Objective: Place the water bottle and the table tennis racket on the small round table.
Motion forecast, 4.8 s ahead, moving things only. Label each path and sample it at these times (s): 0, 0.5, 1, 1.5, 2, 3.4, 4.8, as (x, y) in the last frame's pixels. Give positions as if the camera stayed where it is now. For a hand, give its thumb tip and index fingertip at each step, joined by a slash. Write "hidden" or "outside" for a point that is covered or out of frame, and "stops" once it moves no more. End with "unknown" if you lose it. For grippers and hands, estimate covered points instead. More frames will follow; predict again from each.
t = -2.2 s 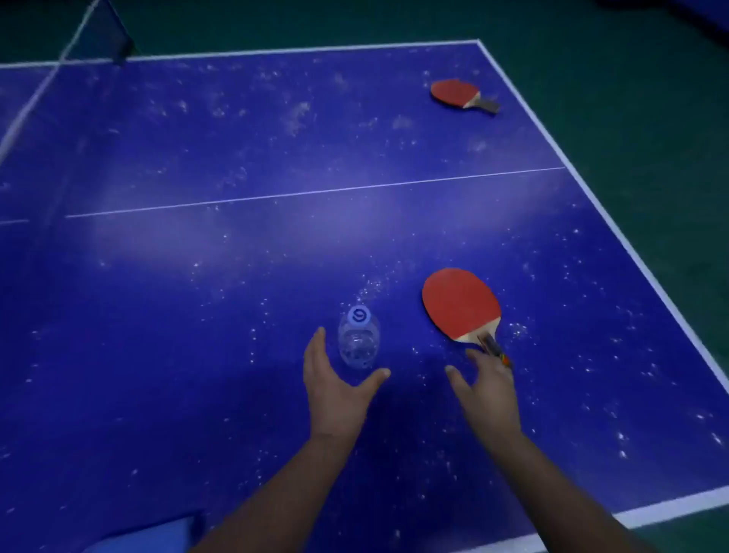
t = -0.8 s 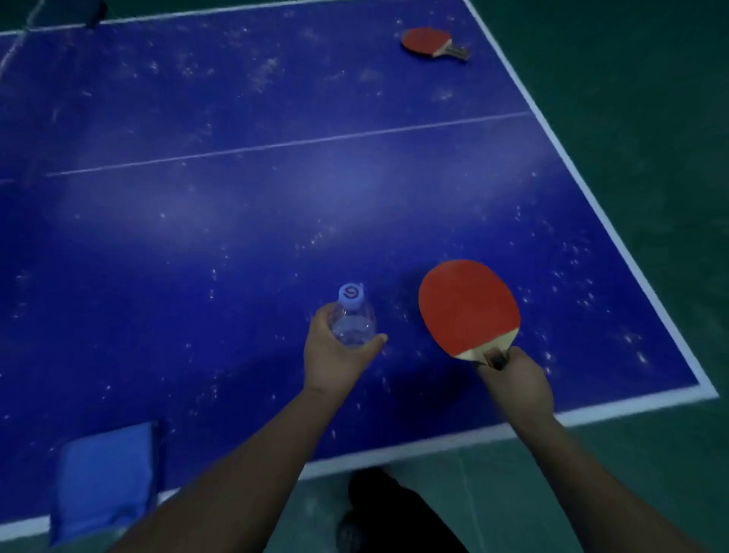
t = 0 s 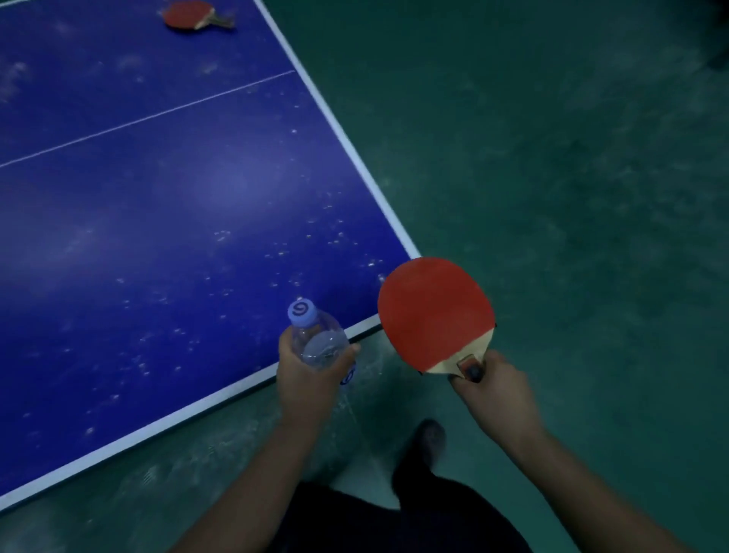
clear water bottle with blue cap: (319, 340) (405, 228) (374, 137) (348, 60) (277, 15) (193, 13) outside
red table tennis racket: (440, 322) (504, 201) (444, 95) (384, 12) outside outside outside
red table tennis racket: (177, 16) (177, 16) (177, 16) (177, 16) (177, 16) (177, 16) outside
left hand: (359, 349)/(314, 324) (440, 225)/(391, 219) (401, 129)/(365, 138) (367, 51)/(337, 65) (293, 6)/(265, 20) (210, 5)/(186, 15) outside
right hand: (457, 377)/(475, 377) (530, 254)/(544, 252) (474, 135)/(485, 127) (414, 46)/(420, 38) (324, 11)/(328, 6) (225, 23)/(229, 20) outside

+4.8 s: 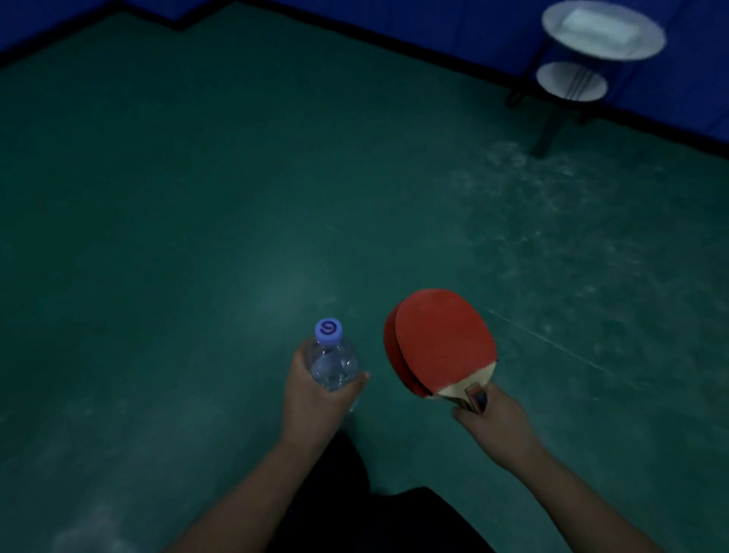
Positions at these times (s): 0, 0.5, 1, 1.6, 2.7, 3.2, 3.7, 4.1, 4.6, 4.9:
clear water bottle with blue cap: (333, 360) (436, 183) (514, 94) (576, 14) outside outside outside stops
red table tennis racket: (447, 345) (518, 223) (578, 139) (625, 53) outside (643, 0) (628, 17) (624, 19) stops
red table tennis racket: (431, 355) (505, 219) (569, 132) (619, 44) outside outside (624, 12) (621, 14) (614, 15) (614, 15)
left hand: (364, 382)/(332, 350) (452, 208)/(433, 183) (523, 116)/(508, 99) (584, 32)/(569, 20) outside outside outside outside (611, 1)/(599, 0) (637, 5)/(634, 5)
right hand: (453, 409)/(470, 403) (512, 260)/(525, 256) (574, 161)/(587, 159) (625, 67)/(640, 60) outside (638, 4)/(643, 8) (626, 22)/(629, 25) (624, 23)/(628, 27) (637, 10)/(644, 18) (658, 7)/(664, 20)

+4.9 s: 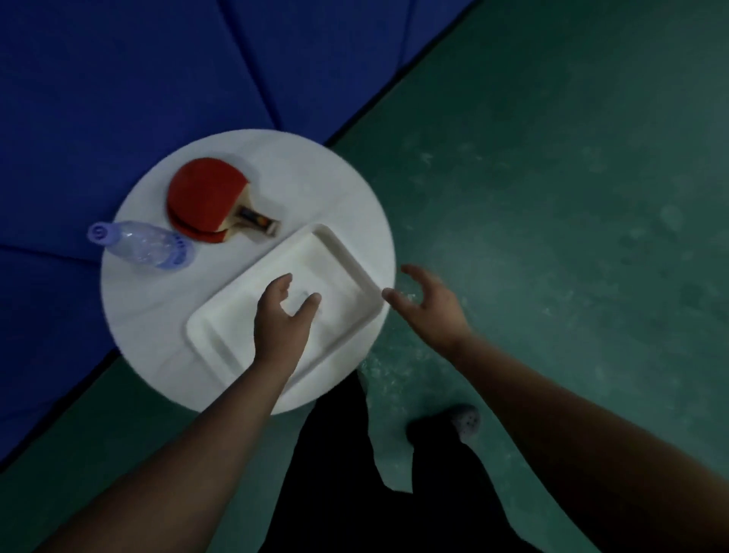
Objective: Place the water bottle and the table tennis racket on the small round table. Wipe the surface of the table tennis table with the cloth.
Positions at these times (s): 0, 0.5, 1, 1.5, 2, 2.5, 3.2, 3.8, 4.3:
left hand: (315, 295)/(291, 275) (699, 440)/(709, 412) outside outside outside outside outside outside outside
right hand: (384, 292)/(401, 269) outside outside outside outside outside outside outside outside

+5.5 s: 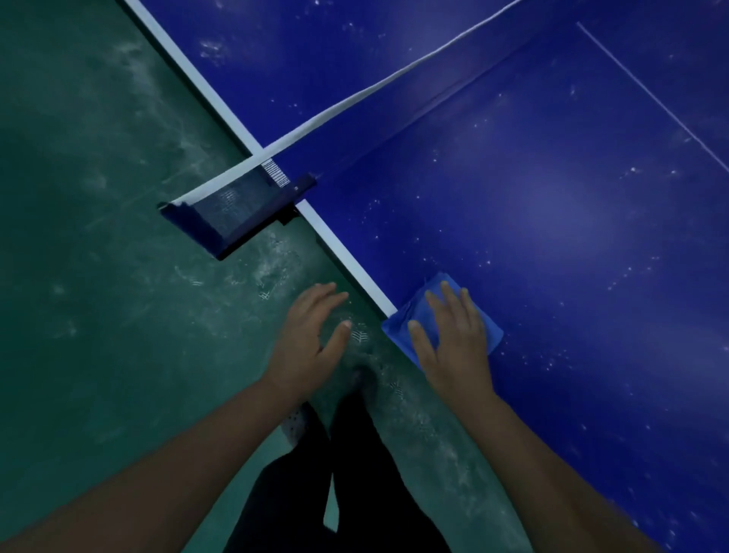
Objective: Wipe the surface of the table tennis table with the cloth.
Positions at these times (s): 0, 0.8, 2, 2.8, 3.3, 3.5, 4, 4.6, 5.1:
folded blue cloth: (442, 325) (431, 252) (389, 208) (358, 222) (359, 209) (342, 230) (417, 210) (507, 182) (441, 176)
left hand: (348, 322)/(347, 298) (330, 241)/(326, 217) (300, 247)/(290, 220) (298, 235)/(283, 212) (295, 232)/(282, 209) (293, 233)/(281, 212) (369, 197)/(365, 175) (391, 215)/(382, 180) (388, 211)/(379, 176)
right hand: (415, 321)/(427, 294) (403, 242)/(421, 216) (361, 202)/(376, 173) (327, 235)/(326, 202) (330, 212)/(337, 181) (316, 245)/(306, 216) (389, 207)/(397, 183) (491, 163)/(514, 148) (414, 175)/(422, 152)

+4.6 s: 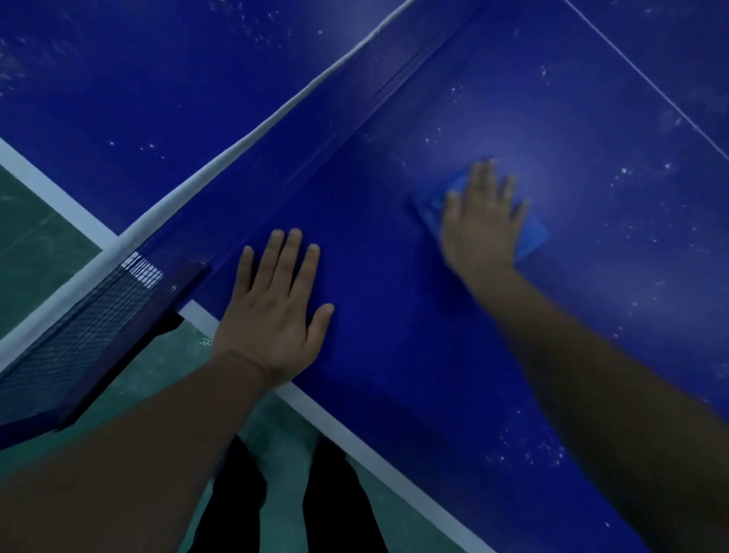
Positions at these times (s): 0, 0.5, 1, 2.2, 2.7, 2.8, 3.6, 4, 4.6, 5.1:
folded blue cloth: (481, 217) (391, 228) (422, 144) (567, 172) (585, 183) (530, 225) (579, 292) (558, 390) (581, 484) (566, 465)
right hand: (456, 194)/(484, 166) (353, 230)/(359, 189) (388, 124)/(405, 94) (547, 149)/(568, 128) (564, 163)/(589, 141) (498, 219)/(511, 184) (557, 268)/(586, 245) (528, 364)/(557, 338) (577, 439)/(614, 441) (557, 421)/(600, 423)

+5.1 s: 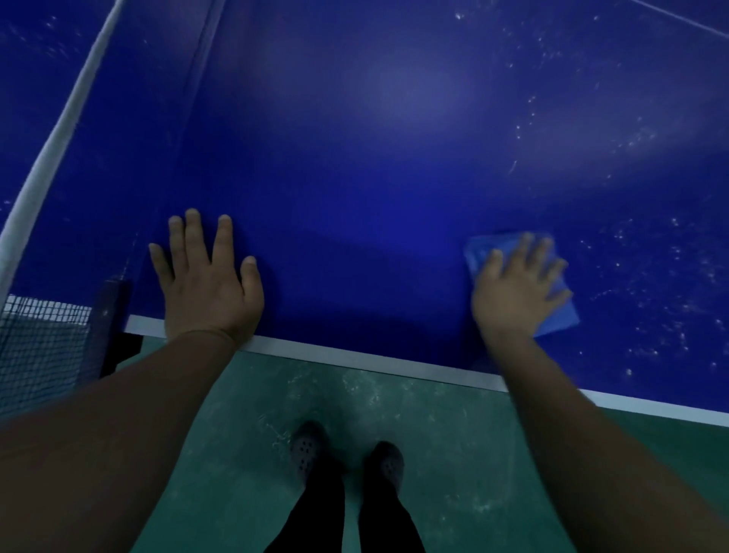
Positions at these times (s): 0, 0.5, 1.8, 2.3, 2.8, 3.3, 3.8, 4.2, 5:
folded blue cloth: (521, 283) (488, 191) outside outside outside outside outside outside outside
left hand: (245, 258)/(215, 217) (251, 260)/(232, 218) (267, 96)/(242, 66) (266, 110)/(250, 82) (269, 104)/(249, 78) (285, 44)/(262, 20) (286, 53)/(270, 33) stops
right hand: (497, 253)/(531, 237) (459, 165)/(486, 141) outside outside outside outside outside outside outside

